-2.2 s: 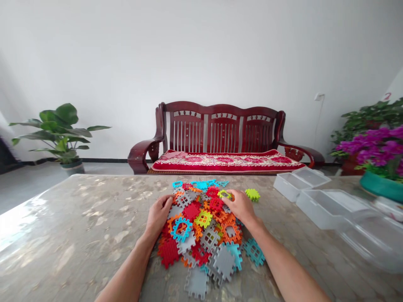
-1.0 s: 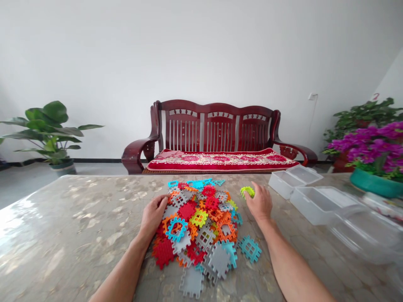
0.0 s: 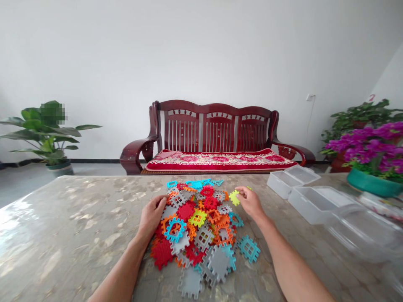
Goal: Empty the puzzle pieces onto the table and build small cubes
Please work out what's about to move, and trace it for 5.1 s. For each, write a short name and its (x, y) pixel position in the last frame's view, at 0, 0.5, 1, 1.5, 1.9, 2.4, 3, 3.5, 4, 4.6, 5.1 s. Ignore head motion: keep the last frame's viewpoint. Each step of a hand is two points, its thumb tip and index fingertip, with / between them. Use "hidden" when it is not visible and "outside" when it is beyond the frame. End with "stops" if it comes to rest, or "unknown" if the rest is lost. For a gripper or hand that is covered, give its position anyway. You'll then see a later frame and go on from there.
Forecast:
lime green solid puzzle piece: (235, 197) (246, 193) stops
right hand: (238, 195)/(236, 190) (255, 186)/(254, 182) (251, 187)/(252, 185) (257, 197)/(254, 189) (260, 197)/(257, 193) (245, 195)/(249, 187) (249, 192)/(251, 187) (256, 193)/(260, 190) (256, 194)/(259, 189) (257, 195)/(258, 189) (224, 200)/(223, 196)

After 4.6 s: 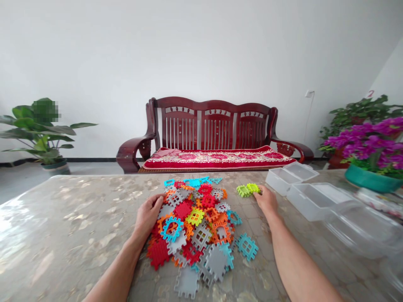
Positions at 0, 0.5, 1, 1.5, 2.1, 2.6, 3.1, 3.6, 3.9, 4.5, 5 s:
lime green window puzzle piece: (196, 216) (196, 216) (195, 218) (229, 197) (234, 202) (235, 203) (233, 202) (243, 190) stops
blue open-frame puzzle piece: (234, 217) (234, 217) (234, 217) (234, 217) (234, 217) (247, 220) stops
right hand: (256, 193)/(257, 187) (222, 199)/(221, 194) (202, 224)/(195, 219) (228, 190)/(221, 190) (239, 206)/(233, 199) (240, 207)/(233, 202) (240, 208)/(234, 200) (249, 190)/(251, 180) (257, 189)/(259, 182) (259, 190)/(255, 179) (258, 193)/(244, 179)

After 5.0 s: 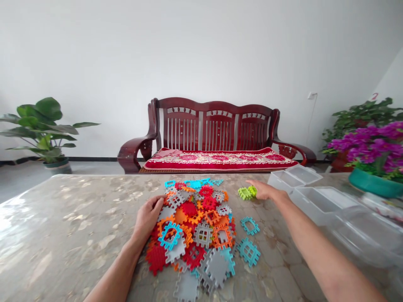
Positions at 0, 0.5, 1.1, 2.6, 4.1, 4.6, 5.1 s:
blue open-frame puzzle piece: (250, 226) (250, 226) (250, 226) (245, 228) (235, 201) stops
right hand: (260, 196)/(246, 181) (259, 199)/(249, 184) (240, 208)/(233, 201) (249, 237)/(242, 221) (244, 205)/(239, 204) (242, 209)/(237, 207) (260, 252)/(241, 229)

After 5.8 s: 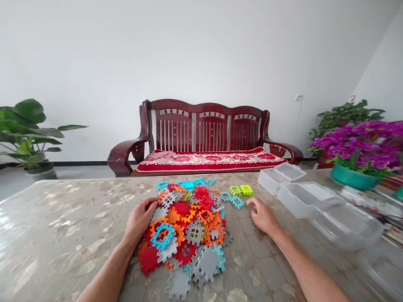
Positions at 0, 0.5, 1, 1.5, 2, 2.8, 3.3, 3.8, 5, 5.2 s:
blue window puzzle piece: (237, 201) (237, 202) (238, 200) (227, 194) (227, 195) (226, 197) (225, 197) stops
left hand: (156, 202)/(159, 200) (156, 202)/(159, 200) (156, 202)/(159, 200) (156, 202)/(159, 200) (153, 199)/(157, 196) (145, 198)/(151, 195) (148, 199)/(152, 197) (149, 199)/(153, 197) (153, 199)/(156, 194) (153, 200)/(156, 195)
right hand: (254, 211)/(248, 204) (238, 207)/(241, 201) (239, 205)/(244, 197) (228, 198)/(229, 192) (222, 199)/(219, 198) (204, 194)/(202, 192) (229, 200)/(224, 194) (226, 201)/(228, 197) (226, 202)/(222, 199) (232, 197)/(228, 192)

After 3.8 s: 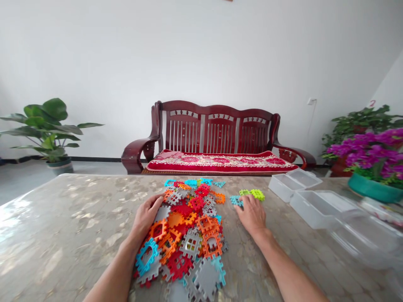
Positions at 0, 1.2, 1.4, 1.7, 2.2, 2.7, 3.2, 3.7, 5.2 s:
lime green open-frame puzzle piece: (258, 194) (258, 194) (258, 194) (255, 194) (254, 194) (259, 193) (262, 193) (267, 193) (267, 193)
right hand: (238, 205)/(240, 201) (238, 206)/(233, 203) (244, 201)/(239, 195) (260, 200)/(254, 188) (254, 198)/(252, 189) (261, 197)/(256, 188) (256, 200)/(251, 185) (248, 198)/(241, 189) (240, 196)/(237, 189)

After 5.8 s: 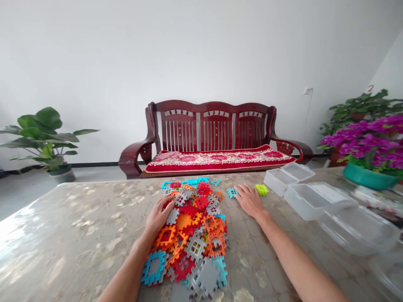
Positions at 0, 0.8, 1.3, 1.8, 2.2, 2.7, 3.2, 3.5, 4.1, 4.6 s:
gray window puzzle piece: hidden (216, 199) (216, 199) (216, 199) (216, 200) (240, 202) (251, 210) (254, 209) (267, 208) (267, 208)
left hand: (173, 201)/(175, 198) (163, 205)/(167, 200) stops
right hand: (236, 195)/(234, 188) (244, 198)/(241, 191) (230, 208)/(226, 205) (221, 207)/(221, 200) (217, 208)/(216, 196) (246, 202)/(241, 200) (250, 213)/(247, 204) (251, 211)/(251, 202) (267, 211)/(267, 204) (233, 212)/(223, 198)

